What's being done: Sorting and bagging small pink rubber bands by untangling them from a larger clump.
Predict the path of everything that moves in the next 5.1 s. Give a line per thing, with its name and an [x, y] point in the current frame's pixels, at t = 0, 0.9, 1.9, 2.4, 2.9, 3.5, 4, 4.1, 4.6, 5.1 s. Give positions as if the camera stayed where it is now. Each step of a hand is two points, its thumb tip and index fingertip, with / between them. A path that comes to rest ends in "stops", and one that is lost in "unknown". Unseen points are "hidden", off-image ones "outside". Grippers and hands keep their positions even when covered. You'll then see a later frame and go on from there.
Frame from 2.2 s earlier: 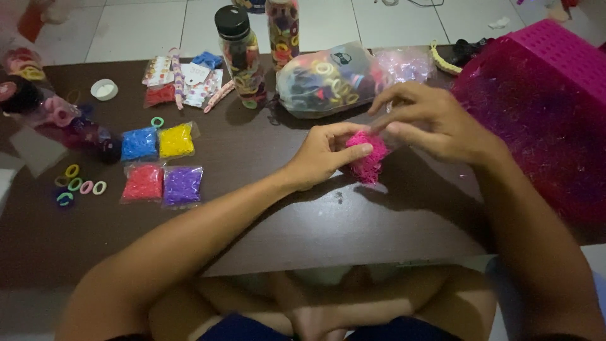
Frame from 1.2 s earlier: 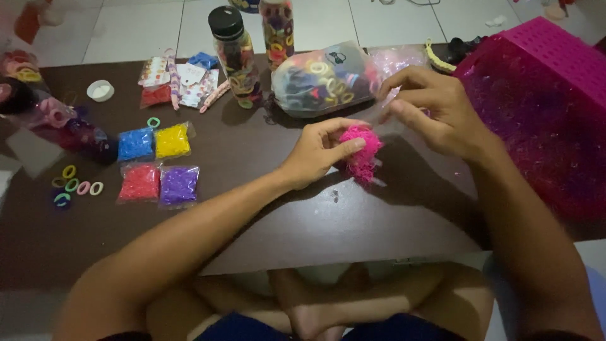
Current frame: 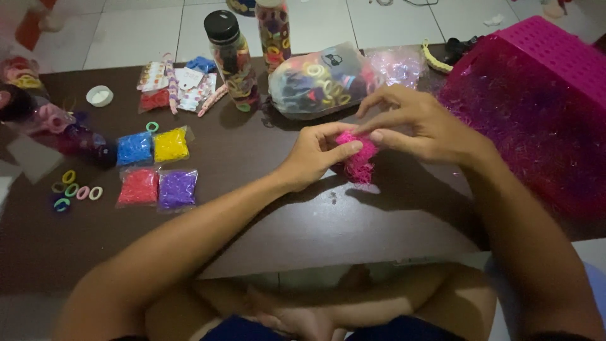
small clear bag of pink rubber bands: [355, 145] [329, 112] [328, 113] [328, 112] [343, 121] [350, 131] [353, 134] [353, 135] stops
left hand: [360, 148]/[361, 129] [338, 114]/[328, 92] [340, 124]/[328, 95] [341, 124]/[329, 94] [345, 139]/[346, 104] [353, 144]/[356, 116] [356, 149]/[360, 117] [356, 150]/[359, 118] [355, 151]/[361, 120] [359, 143]/[360, 120]
right hand: [372, 137]/[363, 135] [380, 150]/[378, 143] [371, 154]/[367, 150] [376, 152]/[368, 150] [397, 89]/[398, 86] [389, 102]/[389, 95] [391, 102]/[396, 91] [393, 101]/[394, 92] [395, 102]/[391, 100] [381, 123]/[366, 119]

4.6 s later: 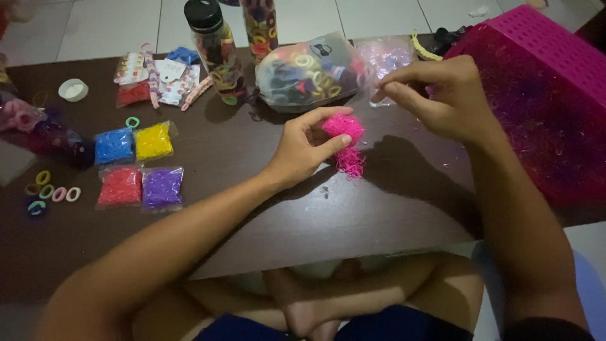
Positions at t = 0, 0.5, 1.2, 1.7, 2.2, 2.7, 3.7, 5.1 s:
small clear bag of pink rubber bands: [344, 128] [340, 128] [338, 134] [339, 131] [342, 135] [341, 137] [341, 137] [314, 97]
left hand: [346, 143]/[351, 112] [350, 134]/[350, 111] [342, 139]/[352, 119] [349, 136]/[353, 113] [349, 140]/[352, 116] [350, 151]/[350, 123] [349, 145]/[348, 124] [329, 108]/[315, 81]
right hand: [385, 92]/[381, 90] [371, 114]/[356, 110] [373, 137]/[358, 132] [383, 122]/[364, 119] [377, 132]/[351, 136] [394, 118]/[370, 129] [373, 134]/[358, 145] [367, 158]/[366, 152]

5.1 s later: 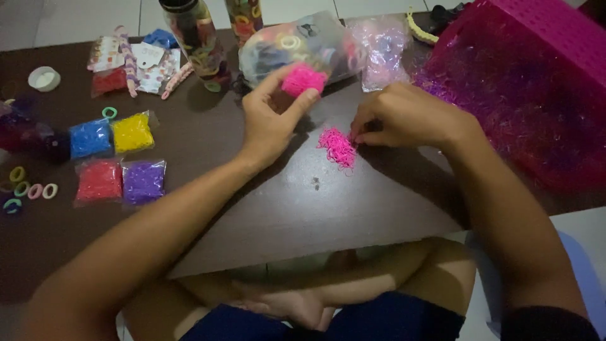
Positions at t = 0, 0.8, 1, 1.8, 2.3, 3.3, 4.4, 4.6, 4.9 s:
small clear bag of pink rubber bands: [304, 81] [307, 86] [310, 89] [327, 106] [327, 109] [320, 102] [314, 98] stops
left hand: [320, 93]/[304, 63] [321, 98]/[306, 68] [323, 103]/[310, 72] [332, 126]/[334, 91] [331, 129]/[336, 98] [324, 114]/[325, 86] [325, 104]/[316, 79] [324, 104]/[316, 78] [316, 107]/[314, 82]
right hand: [362, 144]/[361, 138] [366, 145]/[366, 139] [363, 139]/[358, 132] [363, 80]/[364, 71] [364, 102]/[350, 100] [399, 54]/[380, 45] [357, 136]/[359, 131] [361, 141]/[363, 135] [388, 109]/[373, 108]

